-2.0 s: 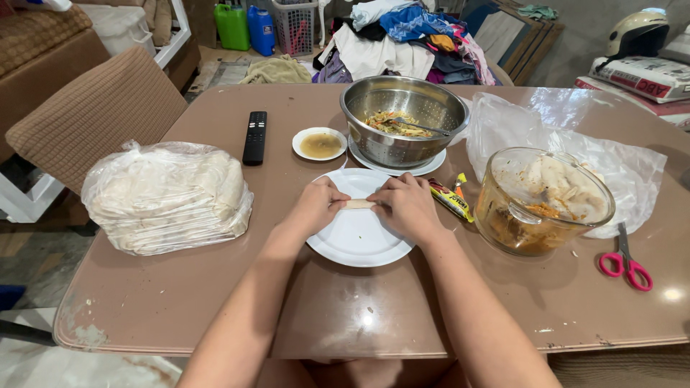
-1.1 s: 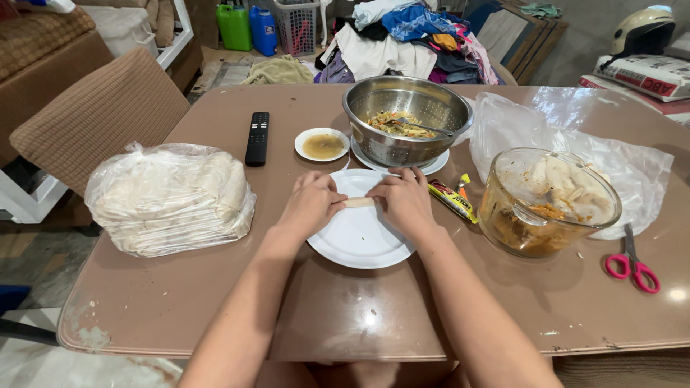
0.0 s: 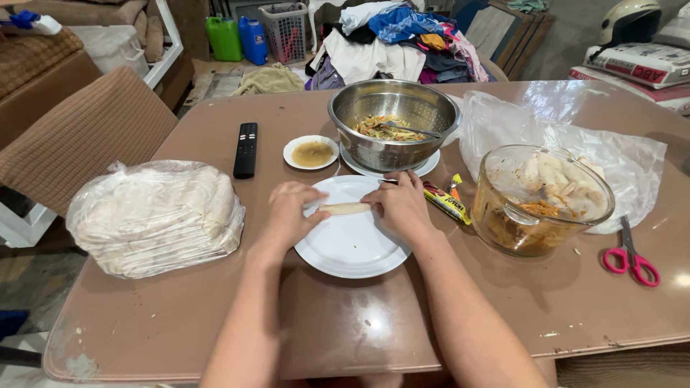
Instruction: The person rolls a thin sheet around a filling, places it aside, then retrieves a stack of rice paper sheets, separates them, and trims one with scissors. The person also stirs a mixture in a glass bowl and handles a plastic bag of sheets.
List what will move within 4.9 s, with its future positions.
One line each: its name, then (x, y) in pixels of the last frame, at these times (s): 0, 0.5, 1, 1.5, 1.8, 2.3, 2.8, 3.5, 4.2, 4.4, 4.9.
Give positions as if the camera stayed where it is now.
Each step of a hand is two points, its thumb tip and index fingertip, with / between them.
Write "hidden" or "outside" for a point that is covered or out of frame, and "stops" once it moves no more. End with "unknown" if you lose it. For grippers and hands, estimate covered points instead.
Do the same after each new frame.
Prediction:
thin rolled spring roll: (349, 208) (350, 209) (350, 209) (349, 208) (350, 211) (346, 211) (352, 211) (338, 222) (338, 226) (351, 221) (361, 214)
left hand: (327, 216)/(325, 198) (322, 218)/(323, 207) (319, 216)/(318, 210) (312, 218)/(310, 212) (325, 218)/(323, 208) (317, 220)/(313, 213) (308, 202)/(297, 194) (308, 200)/(297, 184) (311, 200)/(298, 181) (311, 200)/(298, 176) (319, 209)/(315, 194)
right hand: (378, 208)/(365, 201) (380, 207)/(366, 201) (387, 211)/(375, 202) (390, 209)/(379, 201) (373, 216)/(365, 204) (362, 220)/(352, 206) (369, 218)/(367, 207) (346, 226)/(326, 223) (347, 232)/(328, 224) (359, 229)/(340, 220) (393, 216)/(379, 203)

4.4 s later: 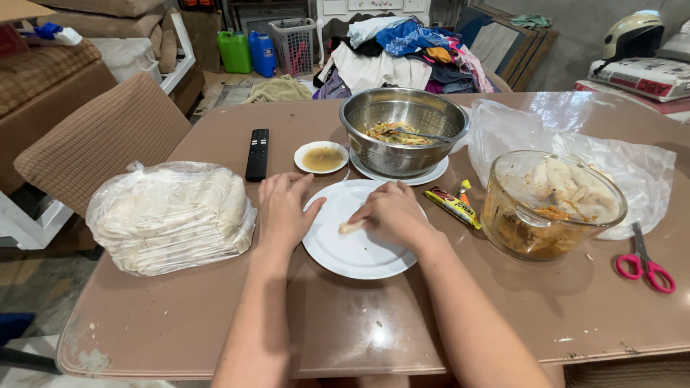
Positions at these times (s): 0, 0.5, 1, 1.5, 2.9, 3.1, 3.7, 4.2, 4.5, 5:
thin rolled spring roll: (361, 223) (370, 217) (374, 200) (372, 200) (348, 199) (342, 197) (333, 198) stops
left hand: (321, 201)/(309, 178) (330, 210)/(326, 196) (321, 199)/(313, 181) (334, 206)/(329, 186) (329, 202)/(333, 204) (322, 199)/(327, 199) (321, 203)/(323, 201) (320, 205)/(321, 204) (319, 204)/(322, 200) (320, 206)/(322, 198)
right hand: (369, 231)/(350, 222) (403, 219)/(388, 206) (398, 197)/(398, 195) (398, 208)/(396, 199) (365, 201)/(354, 185) (358, 199)/(353, 195) (310, 162)/(316, 149) (307, 161)/(313, 164) (324, 167)/(317, 167) (345, 187)/(338, 192)

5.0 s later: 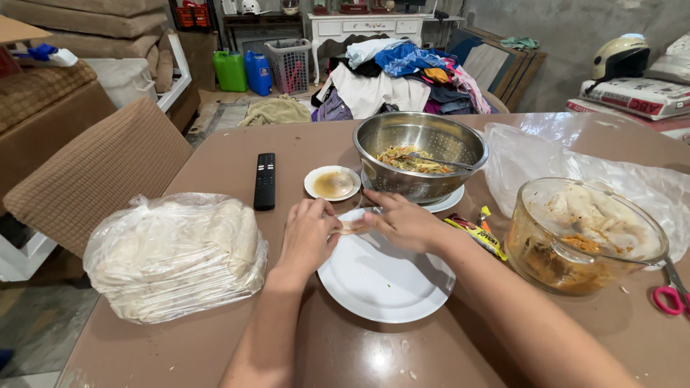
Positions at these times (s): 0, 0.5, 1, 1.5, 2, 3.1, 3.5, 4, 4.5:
thin rolled spring roll: (349, 228) (350, 228) (351, 227) (351, 228) (353, 228) (355, 227) (353, 225) (325, 222) (331, 221)
left hand: (335, 237)/(338, 229) (335, 235)/(338, 232) (337, 236)/(337, 233) (332, 236)/(345, 231) (333, 238)/(341, 234) (335, 237)/(339, 233) (334, 230)/(337, 225) (318, 222)/(321, 213) (318, 225)/(325, 217)
right hand: (364, 218)/(355, 222) (360, 226)/(358, 228) (358, 237)/(353, 240) (363, 246)/(350, 231) (374, 248)/(363, 231) (382, 236)/(367, 222) (382, 232)/(363, 222) (334, 225)/(329, 216) (316, 184)/(321, 172)

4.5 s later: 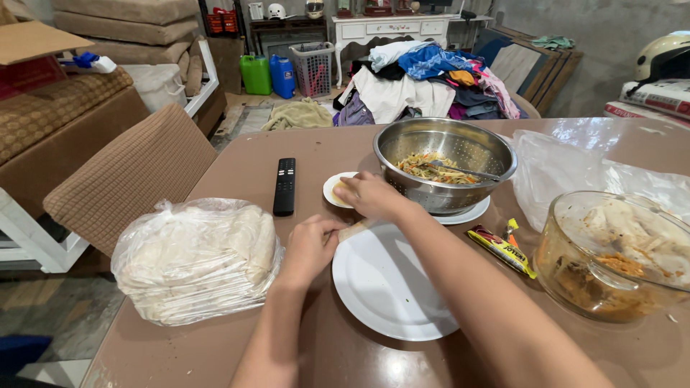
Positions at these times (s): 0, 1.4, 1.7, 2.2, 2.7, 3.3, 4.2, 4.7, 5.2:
thin rolled spring roll: (349, 230) (353, 232) (349, 233) (348, 233) (348, 233) (347, 235) (346, 234) (347, 236) (364, 227)
left hand: (336, 234)/(343, 226) (336, 235)/(337, 227) (337, 235)/(336, 228) (338, 244)/(338, 216) (336, 242)/(336, 232) (334, 243)/(336, 234) (335, 241)/(332, 236) (335, 241)/(332, 235) (343, 227)/(343, 220)
right hand: (335, 191)/(340, 179) (355, 218)/(361, 225) (348, 219)/(351, 223) (370, 235)/(366, 228) (371, 230)/(358, 221) (332, 194)/(345, 198) (356, 226)/(355, 226) (361, 233)/(359, 221) (397, 241)/(391, 234)

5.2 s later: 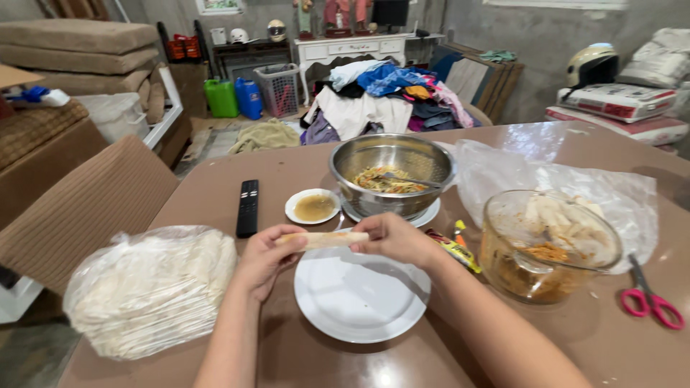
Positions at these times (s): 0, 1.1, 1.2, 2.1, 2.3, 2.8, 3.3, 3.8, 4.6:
thin rolled spring roll: (323, 239) (660, 162) (626, 174) (558, 205) (556, 204) (567, 211) stops
left hand: (303, 242)/(304, 235) (519, 185)/(512, 146) (501, 188)/(496, 155) (470, 180)/(468, 162) (459, 182)/(455, 160) (431, 203)/(428, 185) (428, 254)/(428, 234) (307, 258)/(303, 244) (322, 251)/(316, 234)
right hand: (354, 250)/(349, 244) outside (652, 139)/(654, 141) (560, 214)/(568, 216) (557, 215)/(564, 216) (629, 182)/(627, 184) (498, 282)/(512, 271) (429, 242)/(431, 236) (416, 248)/(418, 244)

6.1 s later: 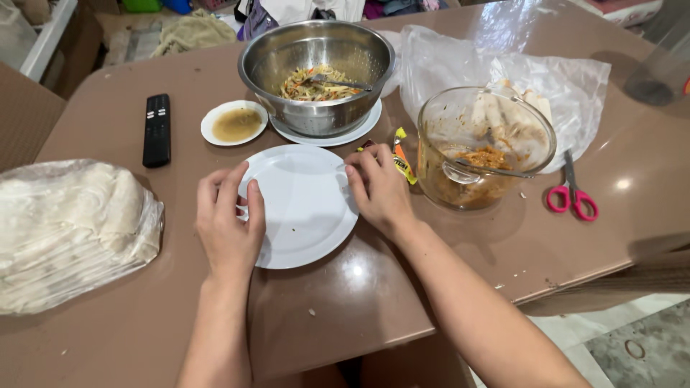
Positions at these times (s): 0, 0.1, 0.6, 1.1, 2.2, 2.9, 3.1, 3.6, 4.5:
left hand: (253, 183)/(246, 162) (253, 183)/(245, 164) (248, 195)/(240, 176) (245, 201)/(232, 182) (257, 170)/(249, 150) (257, 175)/(250, 152) (251, 181)/(242, 157) unknown
right hand: (349, 169)/(349, 162) (347, 170)/(347, 163) (345, 171)/(345, 165) (342, 170)/(343, 162) (320, 157)/(326, 152) (331, 165)/(334, 160) (330, 168)/(334, 163) (341, 171)/(347, 163) (497, 179)/(514, 133)

